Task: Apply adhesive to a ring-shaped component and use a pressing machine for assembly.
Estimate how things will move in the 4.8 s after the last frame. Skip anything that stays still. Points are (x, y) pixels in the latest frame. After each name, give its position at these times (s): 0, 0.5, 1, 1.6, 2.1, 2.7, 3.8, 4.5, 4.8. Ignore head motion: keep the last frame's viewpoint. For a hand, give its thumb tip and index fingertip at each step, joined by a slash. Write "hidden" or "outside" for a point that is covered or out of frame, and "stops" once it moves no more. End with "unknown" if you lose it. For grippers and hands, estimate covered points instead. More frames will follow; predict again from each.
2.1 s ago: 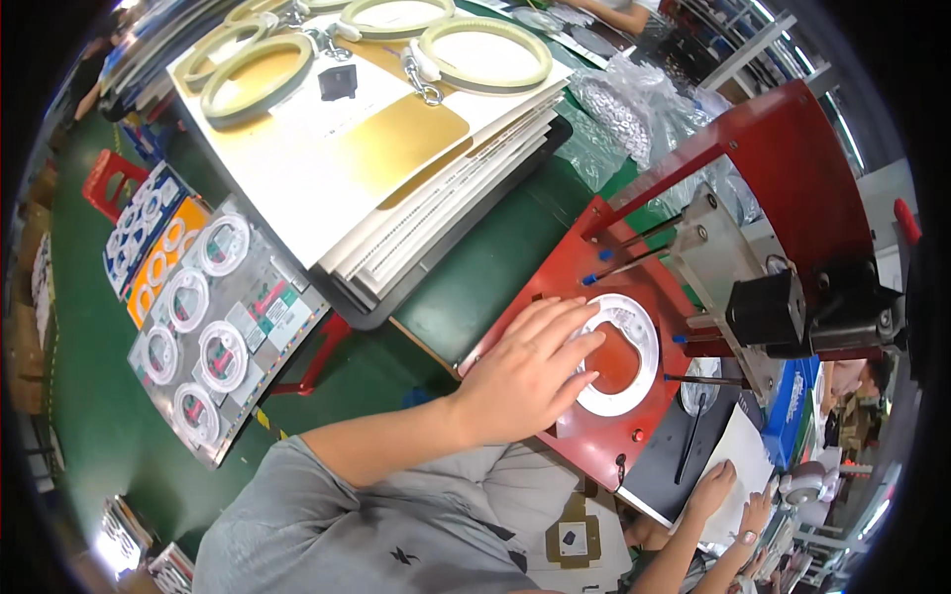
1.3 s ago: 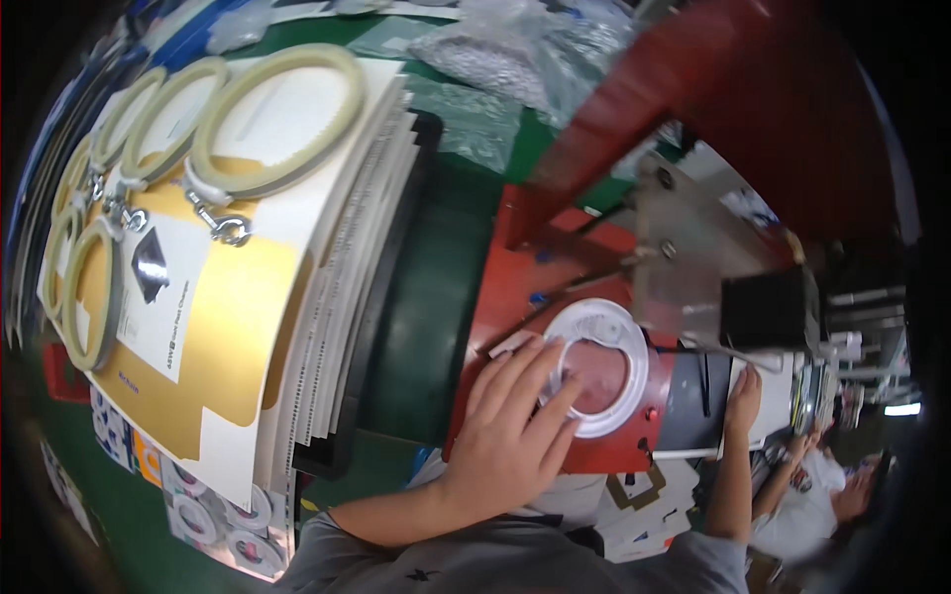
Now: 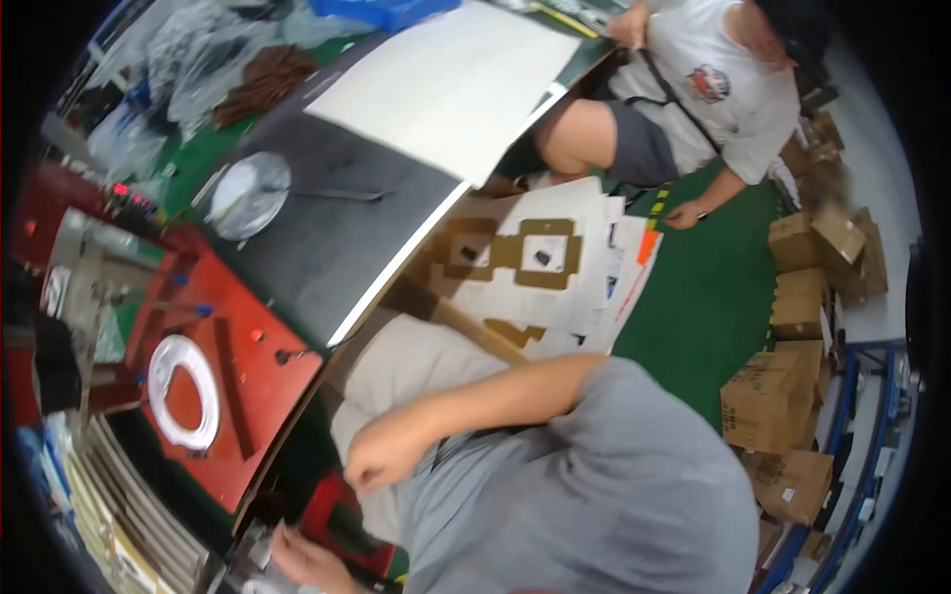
pale yellow toothed ring with metal clasp: hidden hidden hidden outside outside (345, 529) (291, 455) (312, 432) (321, 430)
left hand: (282, 541)/(275, 532) (336, 570)/(336, 573) (346, 587)/outside (148, 591)/outside outside (296, 529)/(318, 543) (298, 496)/(270, 467) (322, 480)/(283, 460) (331, 485)/(295, 468)
right hand: (370, 493)/(369, 491) (365, 488)/(364, 488) (360, 450)/(360, 452) (364, 466)/(363, 468) (357, 494)/(353, 492) (382, 554)/(381, 536) (288, 477)/(254, 434) (313, 453)/(298, 412) (315, 442)/(302, 411)

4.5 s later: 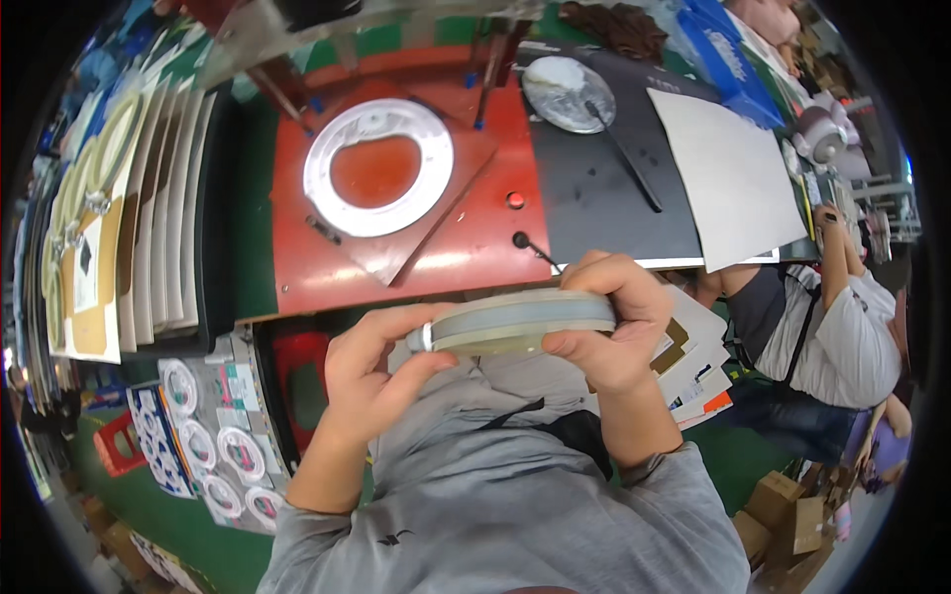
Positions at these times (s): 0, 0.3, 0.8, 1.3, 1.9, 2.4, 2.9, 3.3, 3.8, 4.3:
pale yellow toothed ring with metal clasp: (517, 322) (521, 323) (478, 334) (463, 351) (510, 359) (497, 406) (515, 401) (480, 364) (355, 299) (395, 153)
black toothbrush: (626, 157) (626, 157) (612, 148) (601, 105) (647, 214) (509, 246) (608, 374) (642, 140) (590, 152) (573, 146)
left hand: (448, 362)/(436, 313) (440, 370)/(427, 327) (414, 359)/(405, 321) (388, 363)/(389, 327) (382, 311)/(396, 269) (388, 331)/(366, 289) (418, 394)/(426, 358) (365, 370)/(367, 337) (261, 318)/(250, 286) (332, 182)/(313, 182)
right hand: (525, 344)/(558, 303) (529, 336)/(542, 300) (633, 171)/(643, 163) (626, 121)/(627, 118) (683, 259)/(667, 232) (612, 275)/(593, 245) (692, 373)/(666, 334) (688, 190)/(671, 171) (629, 173)/(633, 160) (364, 256)/(364, 204)

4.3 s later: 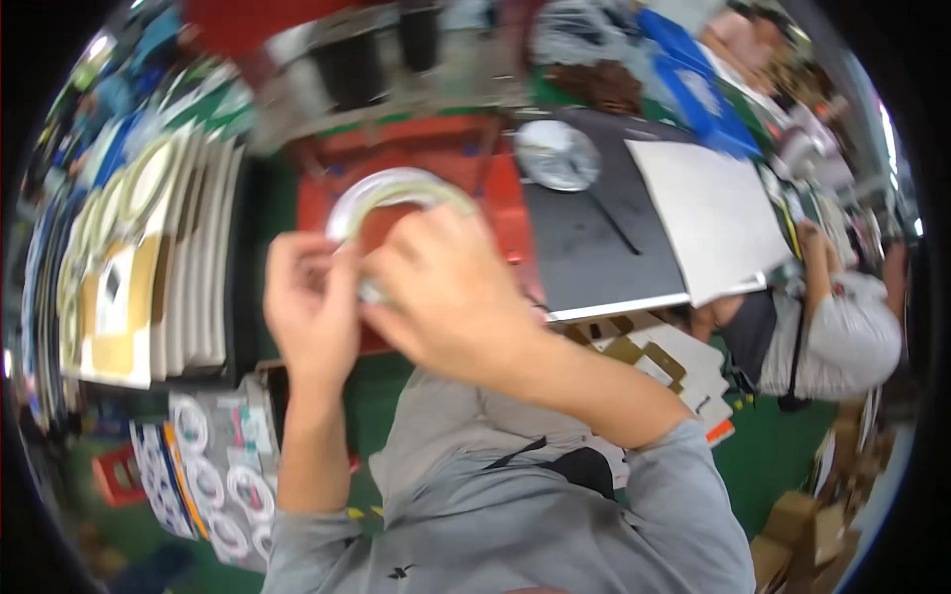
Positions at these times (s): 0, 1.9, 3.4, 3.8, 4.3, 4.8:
pale yellow toothed ring with metal clasp: (409, 223) (346, 207) (412, 203) (412, 203) (401, 201) (389, 206)
left hand: (351, 245)/(334, 244) (396, 226)/(365, 204) (211, 327)/(185, 268) (287, 276)/(282, 254) (363, 262)/(357, 249) (355, 274)/(351, 257)
right hand: (380, 310)/(380, 265) outside (309, 460)/(278, 358) (397, 295)/(394, 267) (414, 259)/(392, 247) (407, 261)/(372, 254)

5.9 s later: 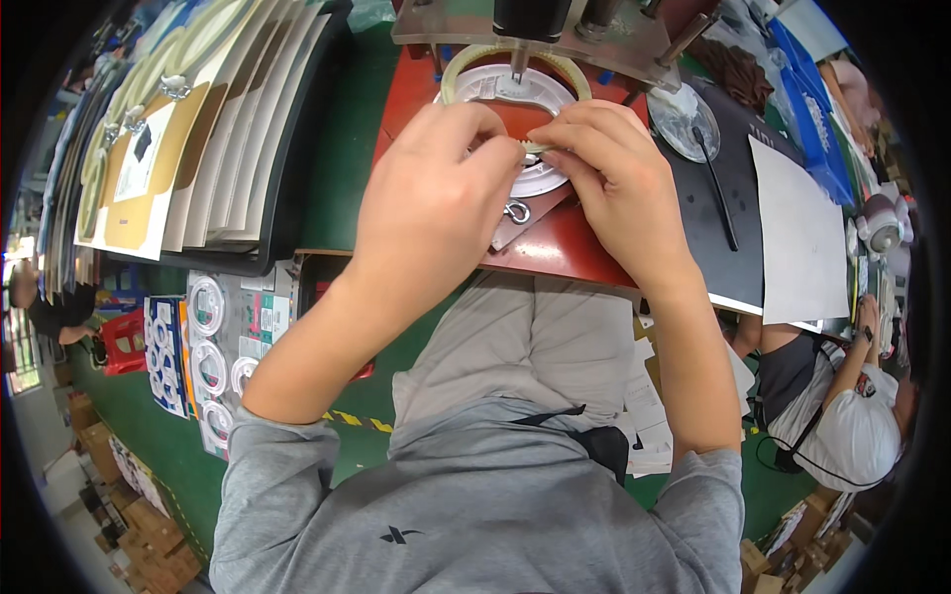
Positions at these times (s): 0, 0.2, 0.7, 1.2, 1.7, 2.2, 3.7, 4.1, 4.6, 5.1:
pale yellow toothed ring with metal clasp: (516, 97) (516, 96) (518, 102) (510, 101) (509, 103) (516, 107) (517, 119) (506, 123) (513, 127) (513, 130)
left hand: (505, 172)/(511, 157) (506, 175)/(509, 162) (497, 185)/(493, 171) (462, 176)/(459, 164) (459, 196)/(466, 176) (452, 192)/(462, 166) (453, 203)/(471, 172) (445, 175)/(446, 147) (470, 128)/(463, 97) (453, 114)/(466, 94)
right hand: (554, 156)/(550, 137) (554, 154)/(550, 137) (553, 166)/(545, 145) (532, 164)/(521, 140) (538, 167)/(529, 141) (536, 182)/(522, 151) (540, 184)/(523, 160) (520, 186)/(505, 160) (522, 188)/(504, 162) (528, 127)/(558, 64)

